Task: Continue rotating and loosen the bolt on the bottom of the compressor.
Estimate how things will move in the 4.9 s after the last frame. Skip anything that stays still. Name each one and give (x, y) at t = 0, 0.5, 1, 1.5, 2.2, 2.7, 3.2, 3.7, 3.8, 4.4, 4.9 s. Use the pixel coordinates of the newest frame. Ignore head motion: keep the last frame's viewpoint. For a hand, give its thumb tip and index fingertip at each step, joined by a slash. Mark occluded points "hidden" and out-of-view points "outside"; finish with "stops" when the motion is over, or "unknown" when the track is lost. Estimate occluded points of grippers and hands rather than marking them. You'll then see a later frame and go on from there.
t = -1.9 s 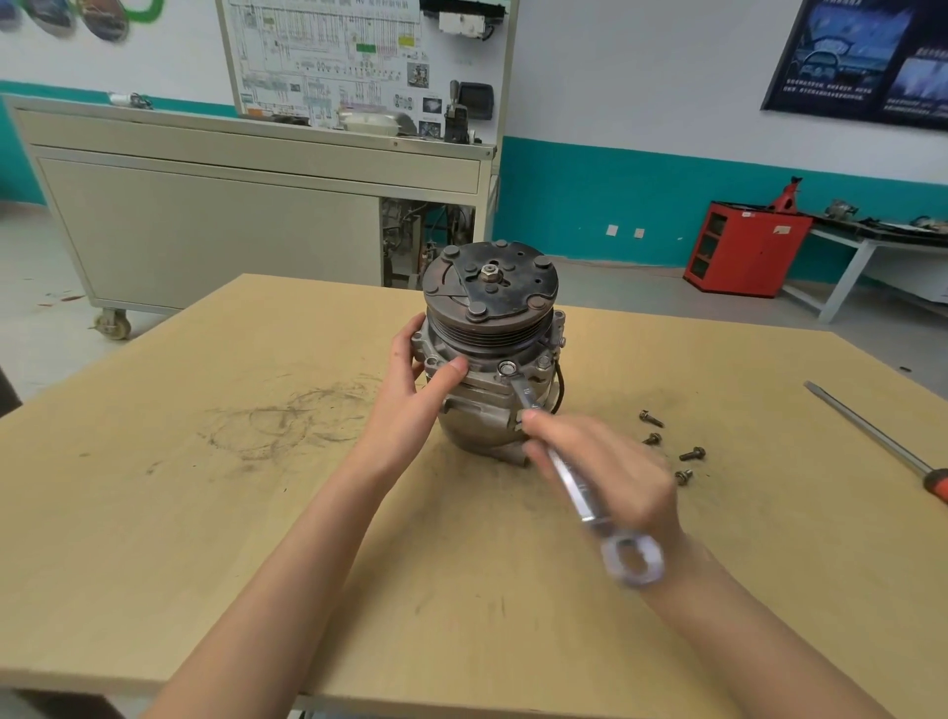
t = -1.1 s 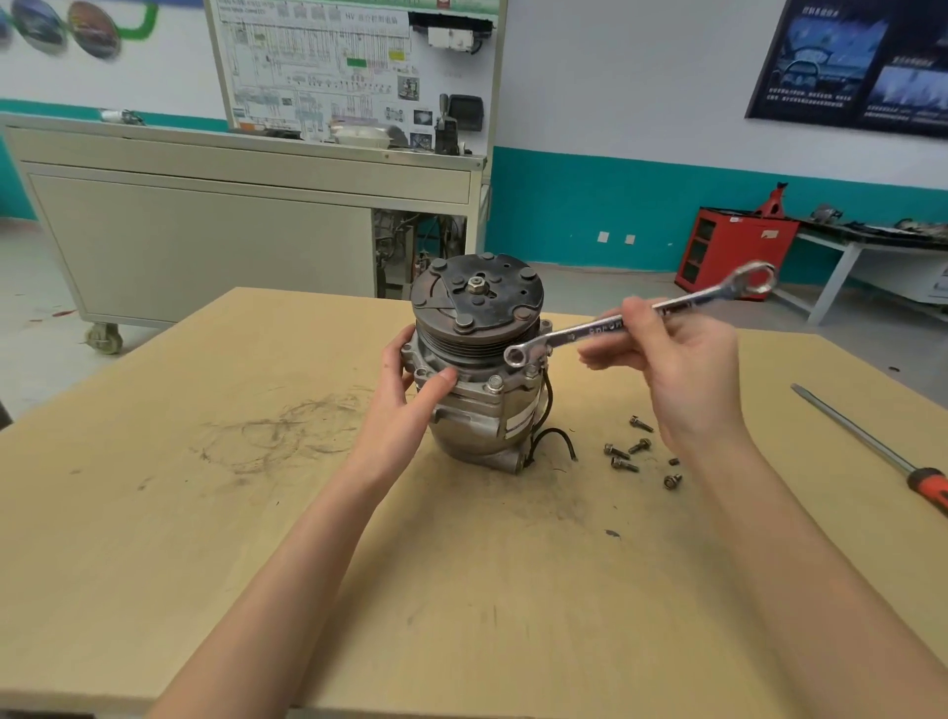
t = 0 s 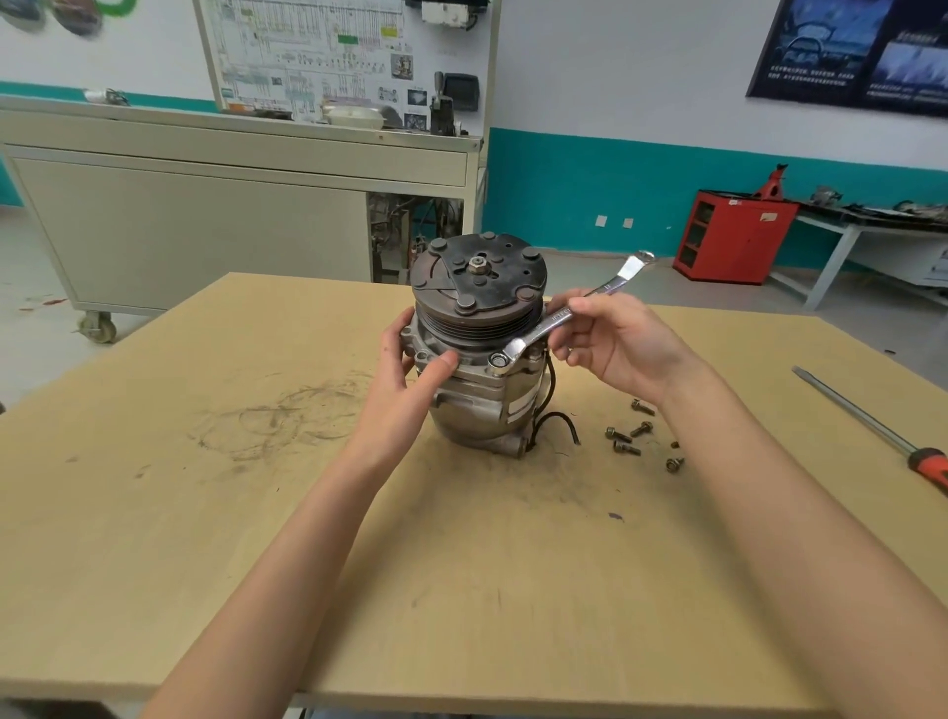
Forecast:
silver ring wrench: (575, 310) (553, 447) (586, 442) (593, 297) (520, 477) (571, 318) (640, 366) (521, 475) (528, 476) (600, 297) (529, 468)
right hand: (562, 305)/(544, 310) (508, 403)/(525, 370) (536, 400)/(516, 392) (594, 279)/(564, 292) (493, 429)/(512, 399) (567, 310)/(543, 313) (583, 336)/(566, 339) (489, 421)/(512, 400) (499, 421)/(512, 399) (598, 277)/(572, 294) (492, 414)/(523, 402)

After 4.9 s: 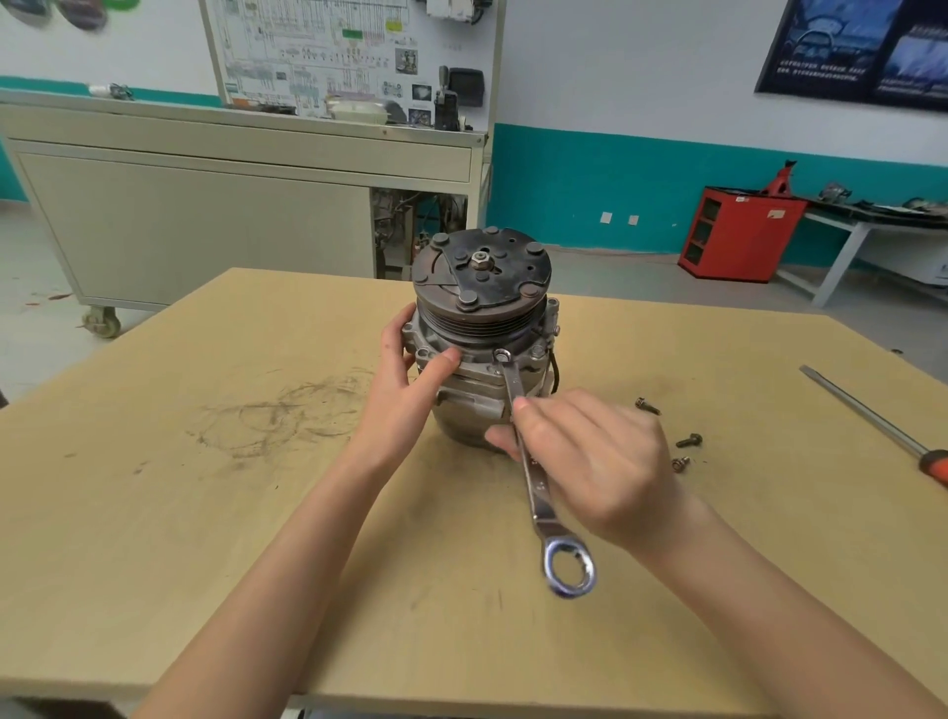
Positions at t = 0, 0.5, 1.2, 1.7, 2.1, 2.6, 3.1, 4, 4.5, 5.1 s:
silver ring wrench: (532, 468) (590, 452) (665, 309) (521, 473) (617, 428) (601, 285) (529, 470) (579, 289) (533, 460) (596, 311)
right hand: (494, 412)/(526, 401) (539, 413)/(531, 402) (621, 286)/(582, 305) (487, 413)/(504, 386) (556, 388)/(533, 381) (594, 261)/(570, 282) (493, 413)/(514, 385) (560, 285)/(546, 294) (494, 403)/(517, 378) (573, 309)/(555, 312)

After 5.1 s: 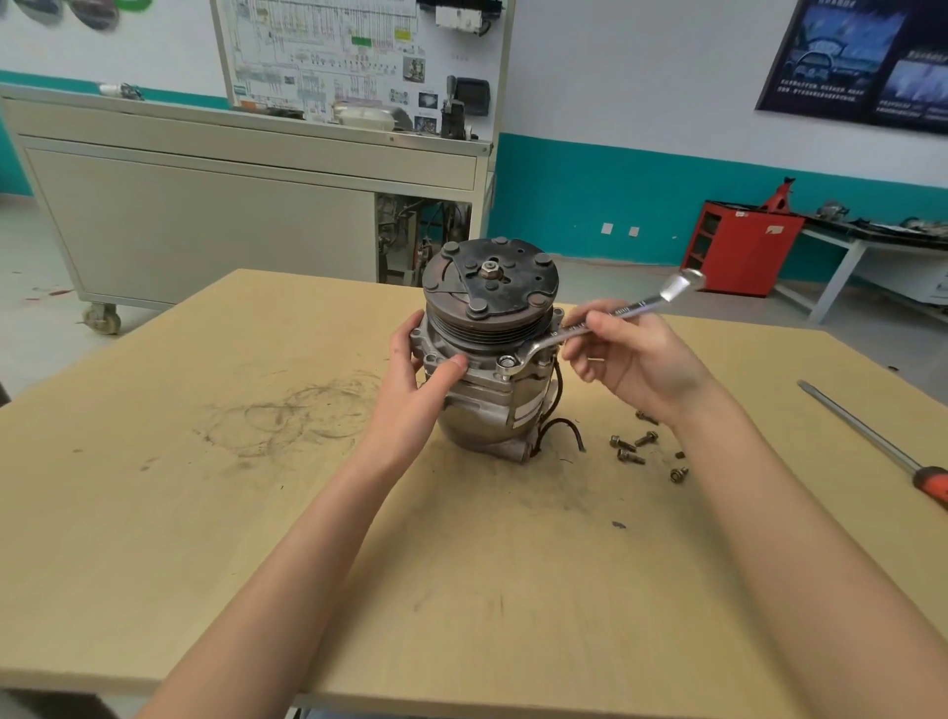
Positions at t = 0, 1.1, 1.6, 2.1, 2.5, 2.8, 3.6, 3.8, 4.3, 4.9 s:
silver ring wrench: (601, 322) (629, 415) (612, 303) (553, 467) (616, 436) (577, 315) (533, 369) (544, 346) (691, 397) (718, 353)
short hex bolt: (507, 362) (508, 364) (508, 370) (505, 362) (508, 363) (507, 366) (592, 400) (610, 407) (653, 424) (650, 448)
left hand: (460, 352)/(423, 305) (460, 355)/(425, 307) (466, 354)/(427, 306) (461, 353)/(427, 306) (466, 353)/(427, 307) (458, 355)/(424, 307) (464, 362)/(430, 306) (469, 354)/(428, 308) (452, 357)/(424, 309) (437, 347)/(433, 299)
right hand: (579, 319)/(561, 321) (571, 389)/(553, 386) (596, 285)/(567, 300) (511, 407)/(532, 388) (558, 393)/(540, 393) (565, 307)/(554, 317) (499, 377)/(520, 362) (510, 340)/(519, 325) (654, 414)/(669, 425) (704, 350)/(683, 377)

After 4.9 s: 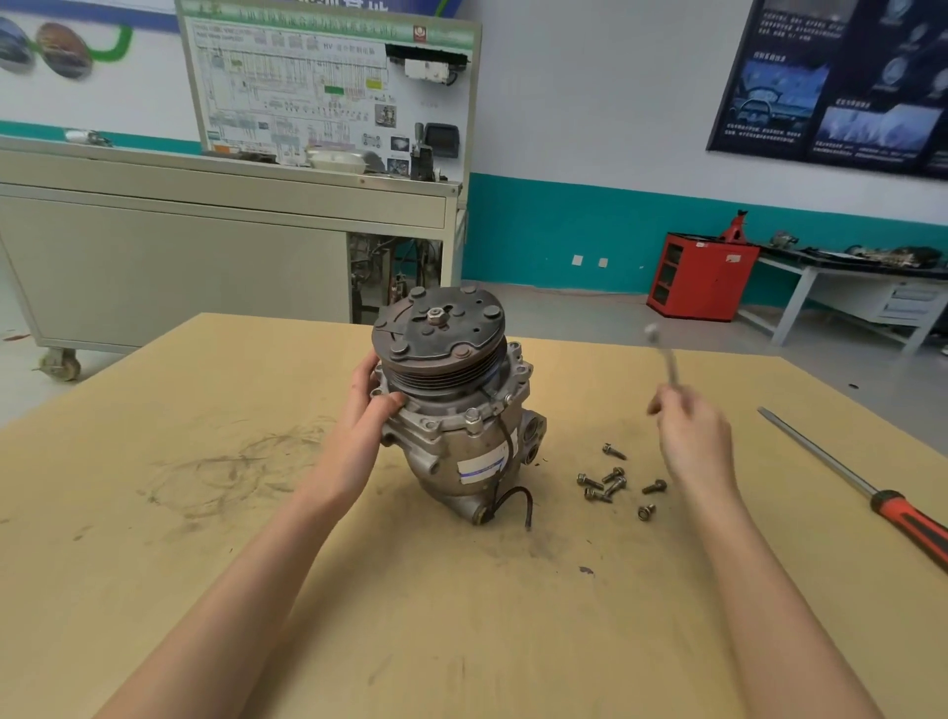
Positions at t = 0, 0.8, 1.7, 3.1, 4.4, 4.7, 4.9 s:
silver ring wrench: (674, 388) (539, 487) (541, 504) (604, 436) (606, 417) (601, 381) (597, 452)
short hex bolt: (472, 418) (454, 410) (461, 418) (471, 413) stops
right hand: (660, 385)/(642, 413) (484, 449)/(498, 434) (503, 454)/(504, 452) (574, 403)/(552, 410) (574, 391)/(553, 393) (595, 355)/(553, 372) (549, 413)/(527, 410)

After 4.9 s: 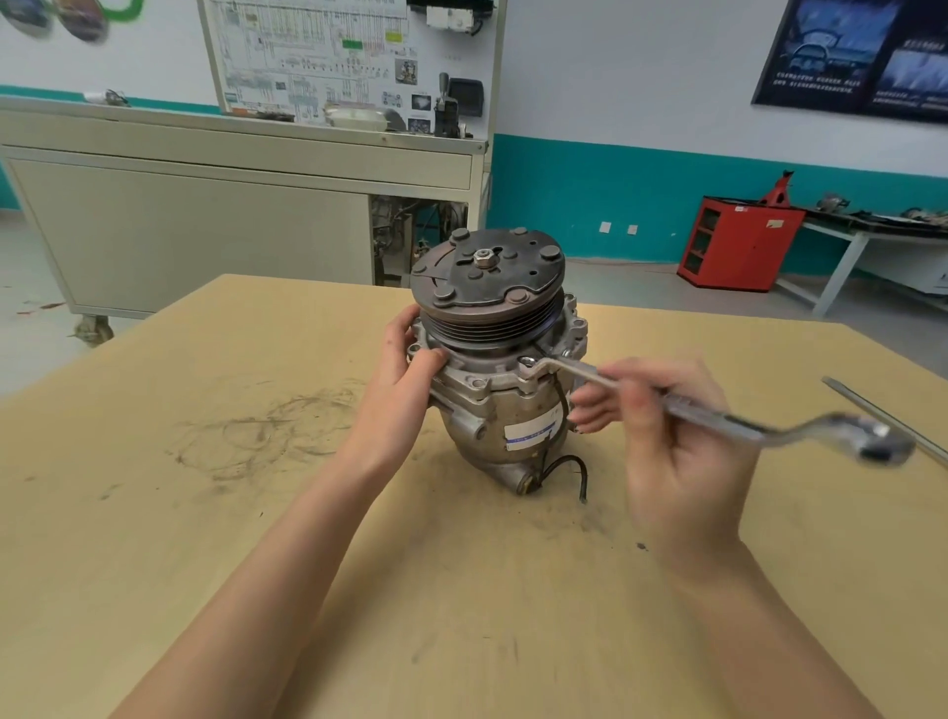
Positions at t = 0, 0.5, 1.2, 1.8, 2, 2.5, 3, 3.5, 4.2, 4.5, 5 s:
silver ring wrench: (696, 414) (649, 342) (663, 449) (693, 410) (683, 440) (722, 370) (664, 463) (623, 311) (674, 454) (625, 325) (665, 447)
right hand: (636, 366)/(600, 365) (645, 323)/(610, 337) (618, 383)/(583, 395) (645, 360)/(607, 373) (626, 379)/(602, 391) (678, 324)/(627, 339) (603, 390)/(573, 397) (622, 287)/(597, 309) (604, 381)/(578, 396) (630, 297)/(604, 318) (591, 389)/(558, 373)

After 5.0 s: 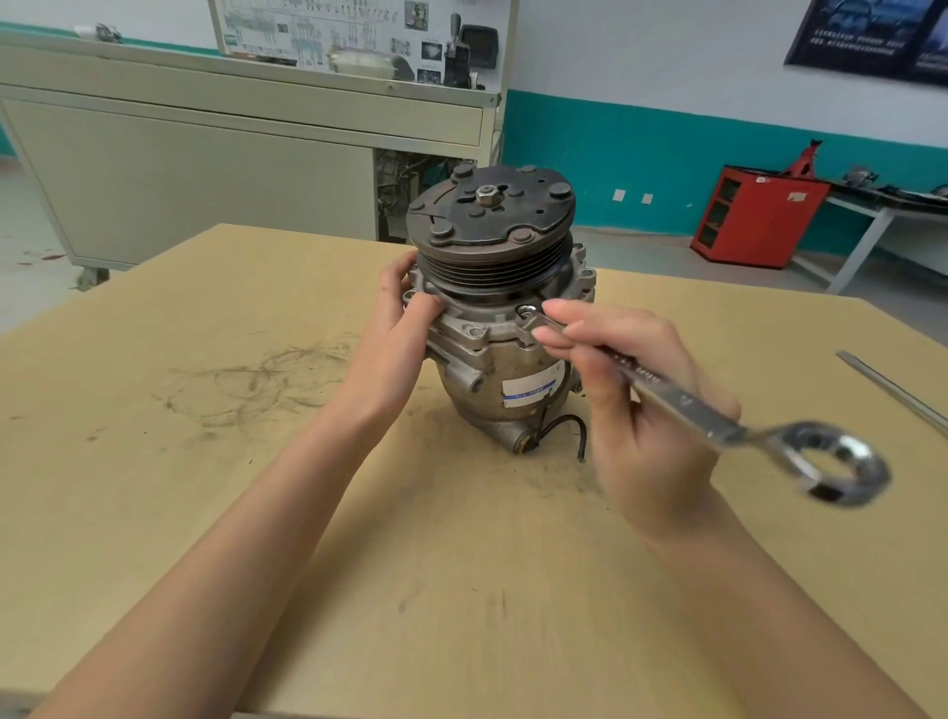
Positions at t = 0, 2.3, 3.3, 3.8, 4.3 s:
silver ring wrench: (674, 397) (482, 461) (602, 433) (509, 457) (620, 447)
right hand: (597, 330)/(562, 317) (448, 370)/(500, 367) (517, 356)/(538, 322) (470, 364)/(511, 339) (558, 334)/(525, 367)

